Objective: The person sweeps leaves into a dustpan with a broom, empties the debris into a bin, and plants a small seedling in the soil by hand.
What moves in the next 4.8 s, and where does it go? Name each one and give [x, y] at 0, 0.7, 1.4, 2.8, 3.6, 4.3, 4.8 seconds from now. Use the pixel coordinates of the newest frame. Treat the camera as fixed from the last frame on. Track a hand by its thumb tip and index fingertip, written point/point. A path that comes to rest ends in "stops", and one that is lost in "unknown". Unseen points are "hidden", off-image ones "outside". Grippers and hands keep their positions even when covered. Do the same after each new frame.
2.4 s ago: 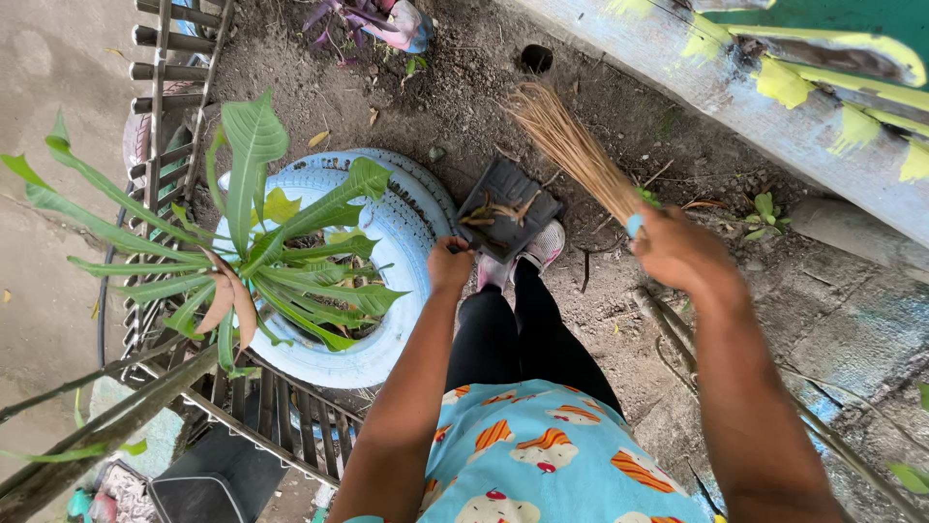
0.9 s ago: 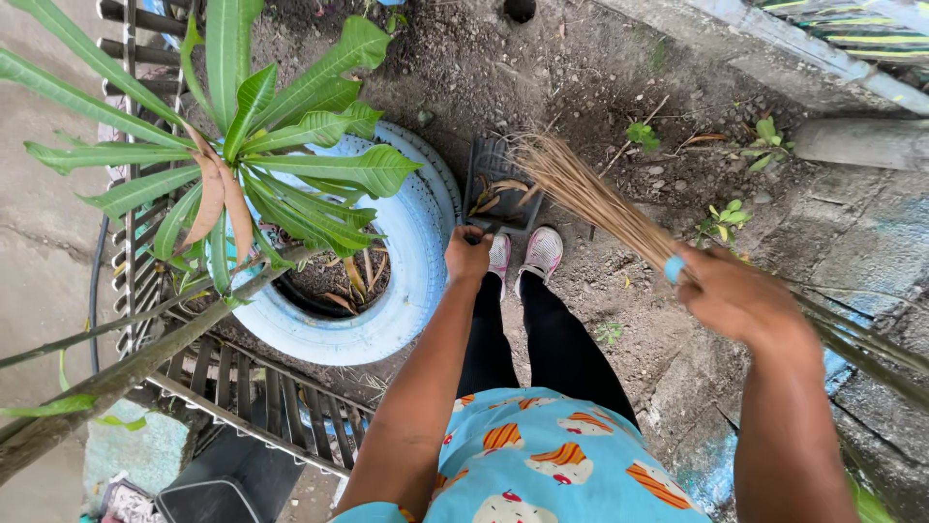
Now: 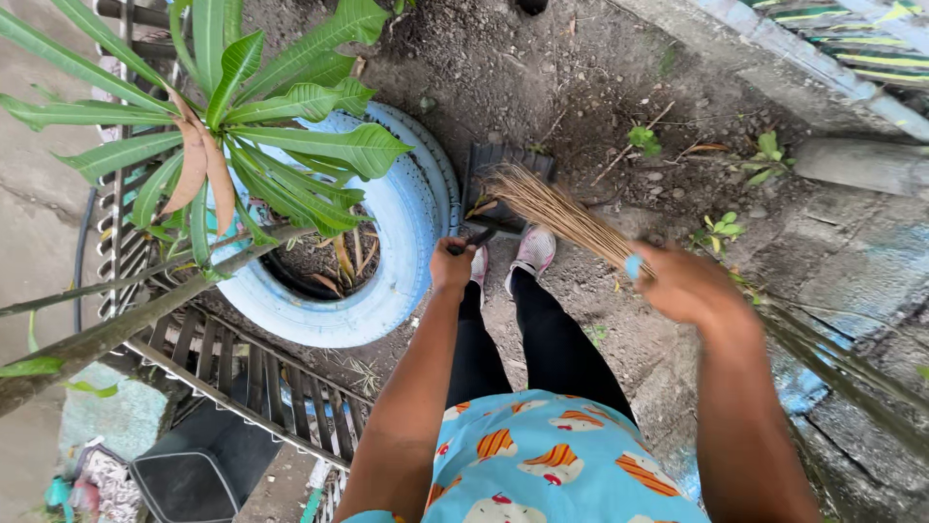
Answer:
stick broom with blue band: [573, 222] [637, 252] [691, 344] [651, 258] [740, 200] [616, 189] [600, 206]
dark gray long-handled dustpan: [504, 189] [501, 204] [523, 223] [560, 120] [565, 113] [526, 101] [530, 91]
pile of dry leaves: [486, 202] [495, 206] [519, 220] [556, 114] [560, 109] [519, 96] [525, 83]
left hand: [472, 249]/[460, 248] [464, 282]/[451, 279] [445, 272]/[436, 265] [477, 148]/[482, 138] [473, 148]/[476, 138] [447, 143]/[452, 132] [451, 113]/[456, 106]
right hand: [643, 285]/[636, 243] [679, 357]/[703, 311] [656, 448]/[698, 426] [636, 318]/[652, 306] [710, 315]/[745, 292] [592, 241]/[608, 235] [594, 310]/[617, 281]

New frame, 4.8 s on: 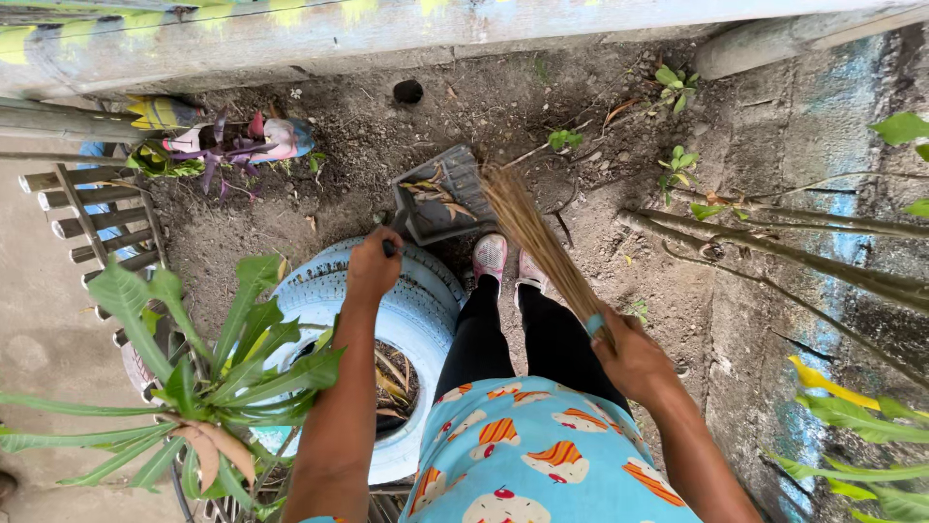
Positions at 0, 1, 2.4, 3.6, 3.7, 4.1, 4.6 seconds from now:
stick broom with blue band: [549, 254] [545, 263] [605, 228] [580, 268] [579, 286] [595, 265] [660, 267]
dark gray long-handled dustpan: [443, 196] [424, 202] [482, 243] [491, 265] [489, 268] [491, 271] [515, 295]
pile of dry leaves: [436, 193] [415, 202] [476, 246] [487, 271] [481, 273] [484, 279] [505, 301]
long thin twig: [539, 148] [539, 148] hidden hidden hidden [512, 244] [541, 245]
left hand: [395, 250]/[395, 243] [376, 271]/[370, 261] [439, 329]/[431, 318] [492, 320]/[486, 309] [492, 321]/[487, 310] [491, 324]/[486, 314] [474, 387]/[464, 381]
right hand: [597, 342]/[602, 302] [570, 323]/[581, 301] [655, 278]/[658, 250] [647, 331]/[632, 282] [659, 349]/[642, 305] [655, 339]/[654, 289] [728, 389]/[746, 327]

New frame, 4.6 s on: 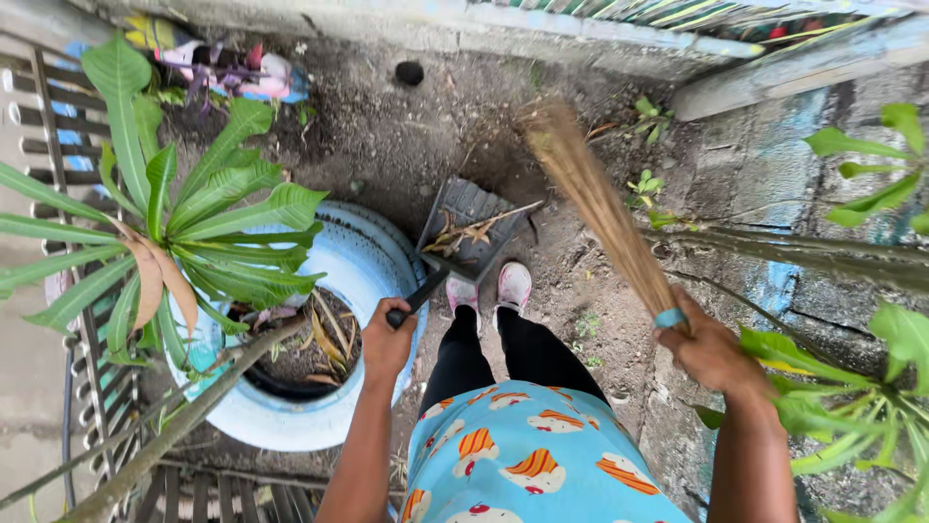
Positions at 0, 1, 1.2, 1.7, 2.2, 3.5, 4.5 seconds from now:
stick broom with blue band: [607, 218] [581, 140] [597, 156] [594, 135] [627, 121] [602, 124] [606, 121]
dark gray long-handled dustpan: [469, 231] [468, 100] [464, 97] [463, 73] [457, 74] [475, 74] [471, 98]
pile of dry leaves: [459, 235] [457, 104] [455, 100] [452, 74] [447, 74] [468, 70] [474, 89]
long thin twig: [504, 216] [518, 75] [511, 77] [510, 53] [502, 52] [529, 49] [512, 86]
left hand: [413, 315]/[404, 308] [372, 211]/[359, 203] [368, 191]/[355, 185] [366, 159]/[353, 154] [361, 155]/[350, 150] [380, 143]/[370, 136] [405, 122]/[407, 112]
right hand: [652, 334]/[675, 284] [582, 218]/[598, 206] [578, 227]/[596, 217] [580, 207]/[599, 199] [613, 174]/[626, 171] [575, 158]/[577, 160] [616, 141]/[602, 147]

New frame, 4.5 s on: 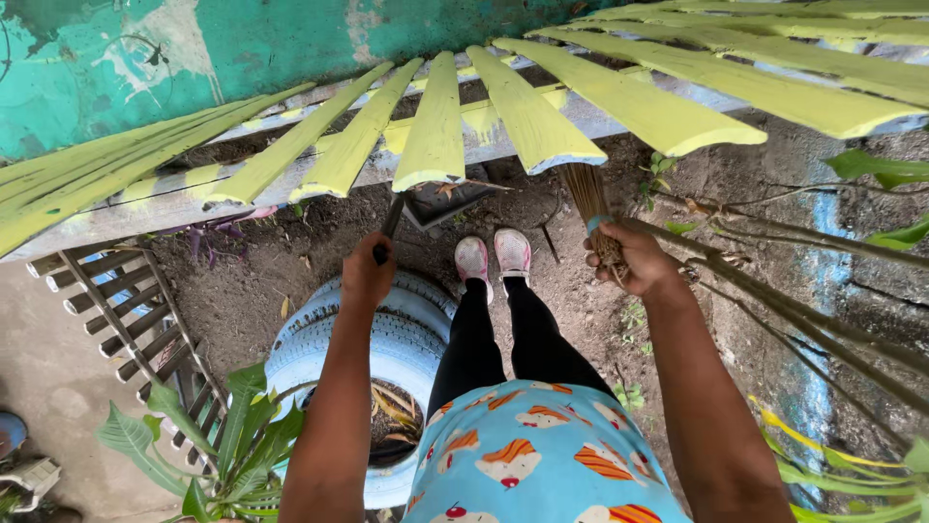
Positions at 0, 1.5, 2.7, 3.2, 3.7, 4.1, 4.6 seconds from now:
stick broom with blue band: [588, 196] [554, 190] [518, 199] [498, 240] [470, 246] [500, 277] [539, 264]
dark gray long-handled dustpan: [443, 200] [431, 195] [397, 206] [398, 204] [391, 210] [394, 207] [446, 221]
pile of dry leaves: [443, 190] hidden [388, 206] [391, 204] [384, 208] [387, 205] [439, 220]
long thin twig: [479, 183] [464, 180] [431, 201] [418, 195] hidden hidden hidden
left hand: [388, 252]/[386, 241] [401, 232]/[403, 224] [367, 246]/[366, 234] [378, 252]/[375, 245] [387, 262]/[382, 252] [383, 265]/[377, 258] [365, 295]/[360, 285]
right hand: [604, 219]/[592, 222] [561, 225]/[564, 177] [534, 271]/[553, 233] [558, 333]/[570, 283] [534, 336]/[543, 287] [566, 371]/[572, 314] [582, 379]/[597, 324]

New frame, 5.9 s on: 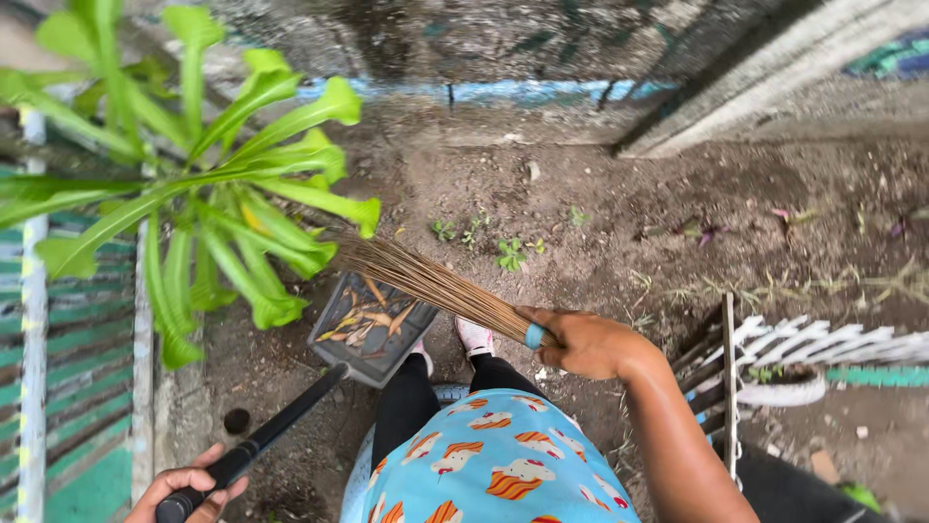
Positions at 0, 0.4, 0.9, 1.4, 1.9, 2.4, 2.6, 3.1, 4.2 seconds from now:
stick broom with blue band: [443, 291] [576, 291] [607, 328] [675, 369] [711, 378] [746, 353] [779, 330] [806, 321] [697, 329]
dark gray long-handled dustpan: [372, 324] [453, 278] [511, 261] [510, 289] [594, 284] [650, 230] [654, 220] [710, 254] [565, 403]
pile of dry leaves: [364, 321] [442, 277] [499, 258] [501, 283] [586, 278] [639, 226] [645, 214] [702, 259] [561, 409]
long thin twig: hidden [506, 280] [549, 274] [557, 309] [646, 298] [704, 254] [709, 236] [764, 241] [594, 372]
left hand: [211, 495]/[204, 478] [270, 385]/[273, 368] [370, 311]/[368, 299] [366, 336]/[369, 323] [429, 350]/[435, 336] [489, 270]/[494, 259] [490, 264]/[493, 253] [612, 407]/[613, 393] [577, 480]/[567, 476]
right hand: [541, 360]/[519, 304] [636, 415]/[642, 354] [625, 485]/[652, 436] [673, 491]/[703, 457] [725, 488]/[746, 459] [751, 474]/[772, 445] [784, 435]/[807, 408] [885, 410]/[877, 368] [799, 369]/[772, 323]

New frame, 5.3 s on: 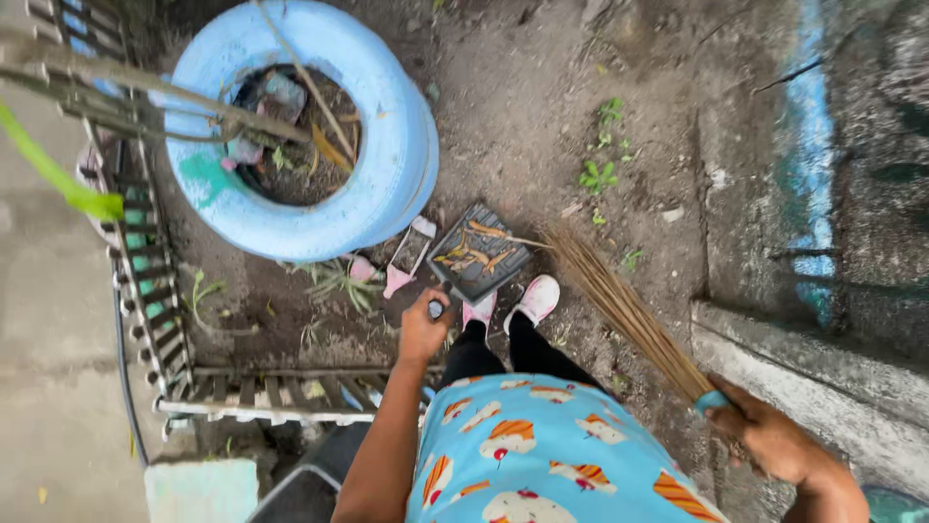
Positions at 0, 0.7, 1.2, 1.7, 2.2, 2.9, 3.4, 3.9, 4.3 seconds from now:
stick broom with blue band: [634, 320] [609, 296] [556, 270] [539, 225] [557, 264] [483, 214] [479, 228] [485, 174] [498, 230]
dark gray long-handled dustpan: [478, 253] [464, 247] [464, 248] [456, 244] [451, 247] [454, 280] [443, 299] [433, 288] [420, 306]
pile of dry leaves: [472, 256] [459, 249] [457, 252] [452, 247] [446, 250] [449, 285] [438, 304] [428, 292] [416, 310]
long thin twig: [514, 240] [499, 235] [495, 237] [489, 232] [480, 237] [478, 251] [462, 269] [452, 257] [440, 273]
left hand: [450, 310]/[443, 302] [451, 311]/[447, 301] [470, 307]/[463, 296] [465, 299]/[457, 290] [455, 308]/[447, 300] [462, 367]/[450, 366] [459, 368]/[448, 368] [445, 367]/[435, 367] [433, 397]/[424, 398]
right hand: [709, 412]/[715, 382] [677, 393]/[689, 369] [574, 329]/[581, 318] [562, 291]/[579, 260] [616, 346]/[624, 310] [537, 240]/[534, 212] [533, 252]/[529, 234] [525, 217]/[531, 182] [560, 256]/[554, 228]

